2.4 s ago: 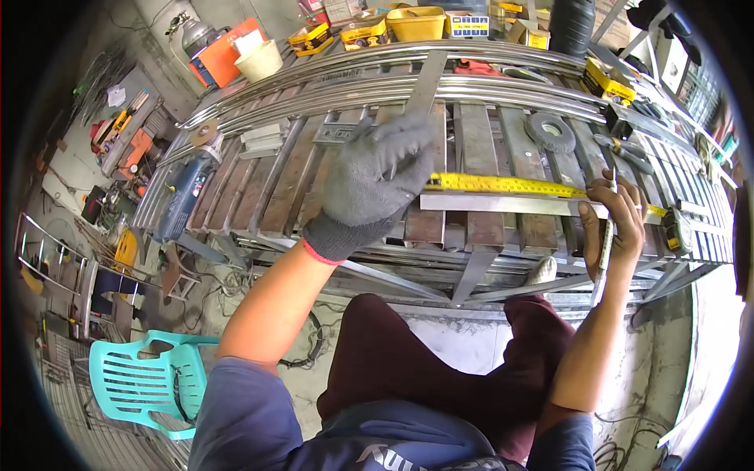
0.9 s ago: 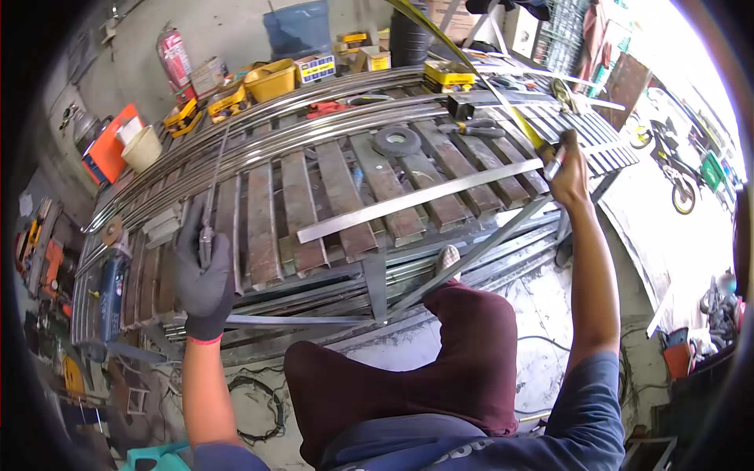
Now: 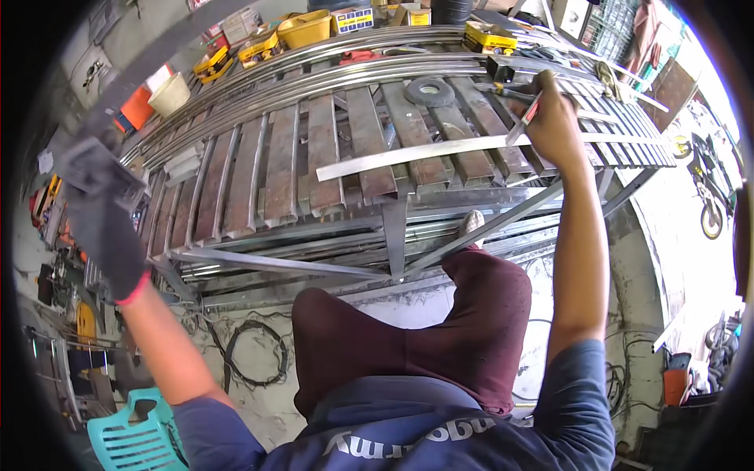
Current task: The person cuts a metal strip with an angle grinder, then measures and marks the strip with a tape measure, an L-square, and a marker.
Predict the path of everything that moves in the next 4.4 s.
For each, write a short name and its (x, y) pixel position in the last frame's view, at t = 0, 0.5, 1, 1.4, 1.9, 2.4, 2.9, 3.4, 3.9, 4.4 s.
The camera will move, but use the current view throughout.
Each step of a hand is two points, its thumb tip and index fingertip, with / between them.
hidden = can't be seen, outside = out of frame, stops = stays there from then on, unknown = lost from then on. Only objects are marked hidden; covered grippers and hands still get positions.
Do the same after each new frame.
long silver metal strip: (501, 141) (485, 163) (482, 161) (487, 163) (473, 165) (472, 167) (478, 166) (472, 165) (483, 161) (481, 162)
steel L-square: (106, 118) (366, 173) (386, 192) (382, 197) stops
white marker with red label: (524, 120) (516, 174) (510, 182) (523, 219) (501, 224) (471, 201) (481, 216) (458, 225) (453, 224) (451, 218)
left hand: (104, 152)/(100, 142) (335, 147)/(325, 133) (380, 179)/(357, 161) (374, 172)/(351, 164) (378, 176)/(359, 158) (387, 184)/(367, 156) (378, 184)/(363, 157) (378, 184)/(368, 152) (378, 184)/(370, 161) (372, 183)/(364, 157)
right hand: (508, 102)/(532, 86) (485, 160)/(523, 147) (486, 158)/(521, 151) (493, 180)/(491, 164) (467, 193)/(461, 175) (440, 186)/(448, 168) (452, 204)/(450, 170) (445, 208)/(452, 196) (439, 208)/(443, 194) (427, 210)/(433, 190)

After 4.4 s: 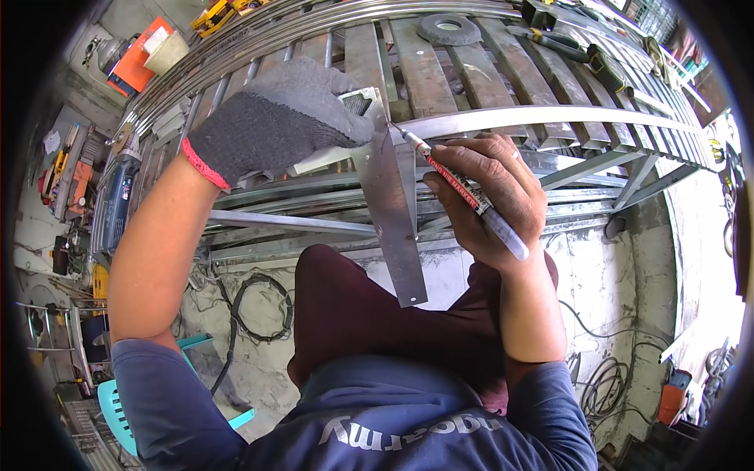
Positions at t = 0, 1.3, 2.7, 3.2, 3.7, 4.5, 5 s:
long silver metal strip: (512, 115) (559, 105) (565, 94) (562, 94) (559, 95) (558, 94) (557, 84)
steel L-square: (377, 160) (226, 183) (362, 87) (361, 82) (355, 83) stops
white marker with red label: (463, 191) (491, 124) (500, 103) (502, 98) (505, 99) (500, 94) (519, 90)
left hand: (359, 135)/(356, 102) (174, 202)/(189, 179) (364, 163)/(374, 102) (350, 160)/(364, 103) stops
right hand: (431, 174)/(439, 149) (464, 134)/(471, 103) (461, 109)/(487, 95) (458, 104)/(490, 93) (457, 101)/(488, 90) (457, 102)/(478, 83) (468, 75)/(463, 55)

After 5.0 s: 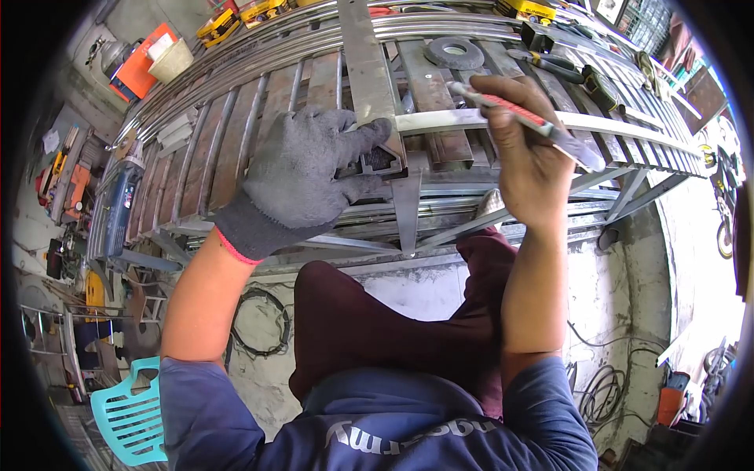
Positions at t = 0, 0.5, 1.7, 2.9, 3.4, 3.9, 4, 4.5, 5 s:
long silver metal strip: (563, 120) (549, 118) (587, 106) stops
steel L-square: (375, 104) (374, 103) (362, 117) (328, 55) stops
white marker with red label: (525, 119) (472, 127) (537, 93) (404, 151) (516, 144) (463, 144) (460, 146) (376, 84) (348, 77)
left hand: (366, 180)/(378, 125) (363, 181)/(379, 125) (320, 183)/(306, 128) (346, 159)/(350, 105) (322, 166)/(316, 155) (352, 169)/(341, 153) (360, 171)/(344, 156) (329, 109)/(325, 88) (314, 91)/(300, 84)
right hand: (481, 105)/(476, 85) (432, 131)/(437, 111) (533, 81)/(520, 67) (434, 155)/(428, 124) (549, 150)/(551, 110) (493, 140)/(498, 120) (479, 131)/(490, 128) (446, 95)/(470, 87) (490, 88)/(532, 76)

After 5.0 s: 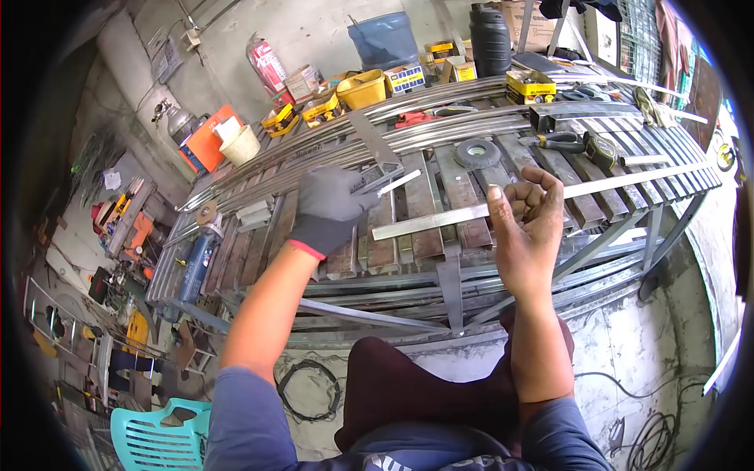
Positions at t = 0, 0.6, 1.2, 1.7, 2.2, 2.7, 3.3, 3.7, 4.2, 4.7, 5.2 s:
long silver metal strip: (565, 191) (565, 191) (565, 191) (545, 198) (544, 207) (516, 214) (507, 220) (498, 222) (487, 223) (479, 224) (475, 225)
blue angle grinder: (198, 258) (199, 248) (407, 288) (534, 300) (495, 309) (475, 321) (454, 323) (456, 326) (458, 319) stops
left hand: (374, 196)/(362, 189) (210, 257)/(195, 262) (393, 352)/(368, 298) (409, 233)/(407, 202) (410, 246)/(408, 238) (382, 249)/(385, 234) (379, 256)/(374, 227) (381, 262)/(376, 236) (383, 263)/(374, 240) stops
right hand: (491, 191)/(521, 172) (533, 195)/(556, 176) (419, 315)/(425, 274) (555, 296)/(528, 263) (524, 297)/(506, 257) (501, 312)/(490, 262) (472, 315)/(471, 266) (437, 333)/(466, 275) (439, 331)/(467, 277) (436, 327)/(461, 276) (435, 326)/(460, 275)

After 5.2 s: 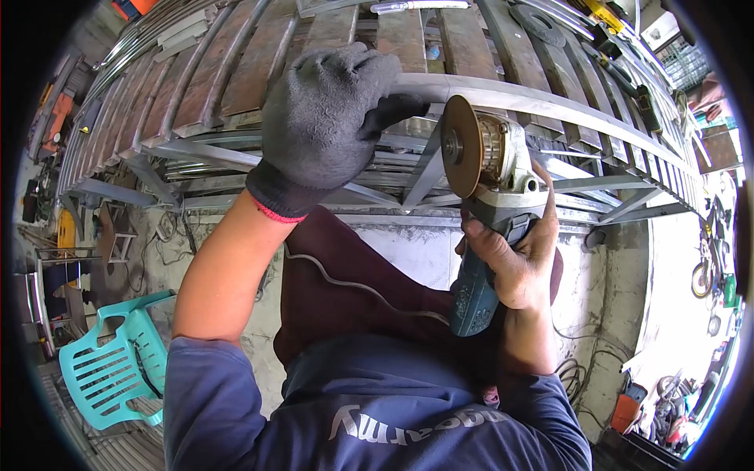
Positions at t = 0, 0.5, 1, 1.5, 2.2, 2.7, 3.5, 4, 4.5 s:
blue angle grinder: (494, 214) (493, 214) (493, 212) (495, 208) (499, 201) (500, 199) (497, 206) stops
left hand: (394, 103)/(396, 62) (390, 104)/(391, 62) (389, 103)/(392, 63) (381, 103)/(391, 61) (377, 104)/(393, 61) (388, 102)/(394, 64) stops
right hand: (468, 226)/(507, 157) (469, 225)/(506, 159) (468, 226)/(499, 161) (470, 222)/(492, 166) (473, 214)/(496, 163) (476, 212)/(496, 163) (471, 213)/(509, 152) stops

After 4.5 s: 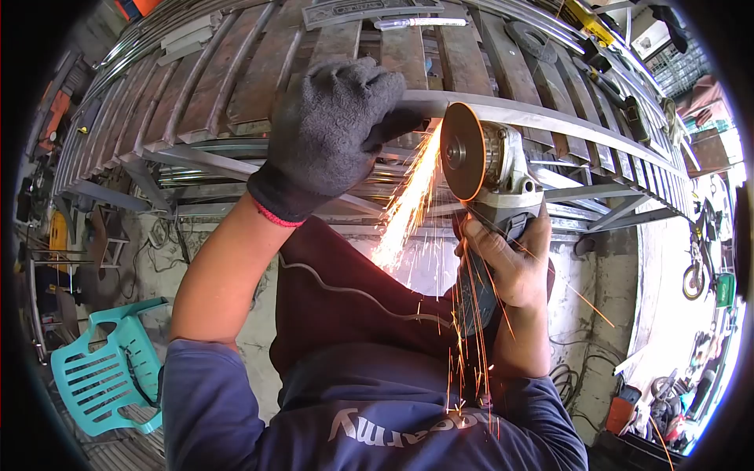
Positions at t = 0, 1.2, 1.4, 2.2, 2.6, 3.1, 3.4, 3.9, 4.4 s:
long silver metal strip: (536, 115) (537, 116) (535, 115) (534, 117) (532, 117) (535, 119) (534, 118) (535, 118) (571, 125)
blue angle grinder: (489, 215) (496, 208) (495, 208) (491, 211) (487, 215) (491, 211) (489, 211) (492, 206) (513, 233)
left hand: (395, 118)/(401, 79) (394, 121)/(396, 80) (393, 120)/(399, 78) (396, 119)/(398, 80) (388, 118)/(399, 79) (387, 119)/(400, 79) (383, 119)/(400, 80) (384, 119)/(396, 81) (407, 108)/(411, 86)
right hand: (464, 224)/(499, 164) (476, 214)/(492, 177) (471, 216)/(494, 173) (467, 220)/(488, 180) (463, 223)/(483, 185) (467, 216)/(487, 176) (464, 219)/(482, 180) (468, 214)/(488, 173) (490, 243)/(511, 187)

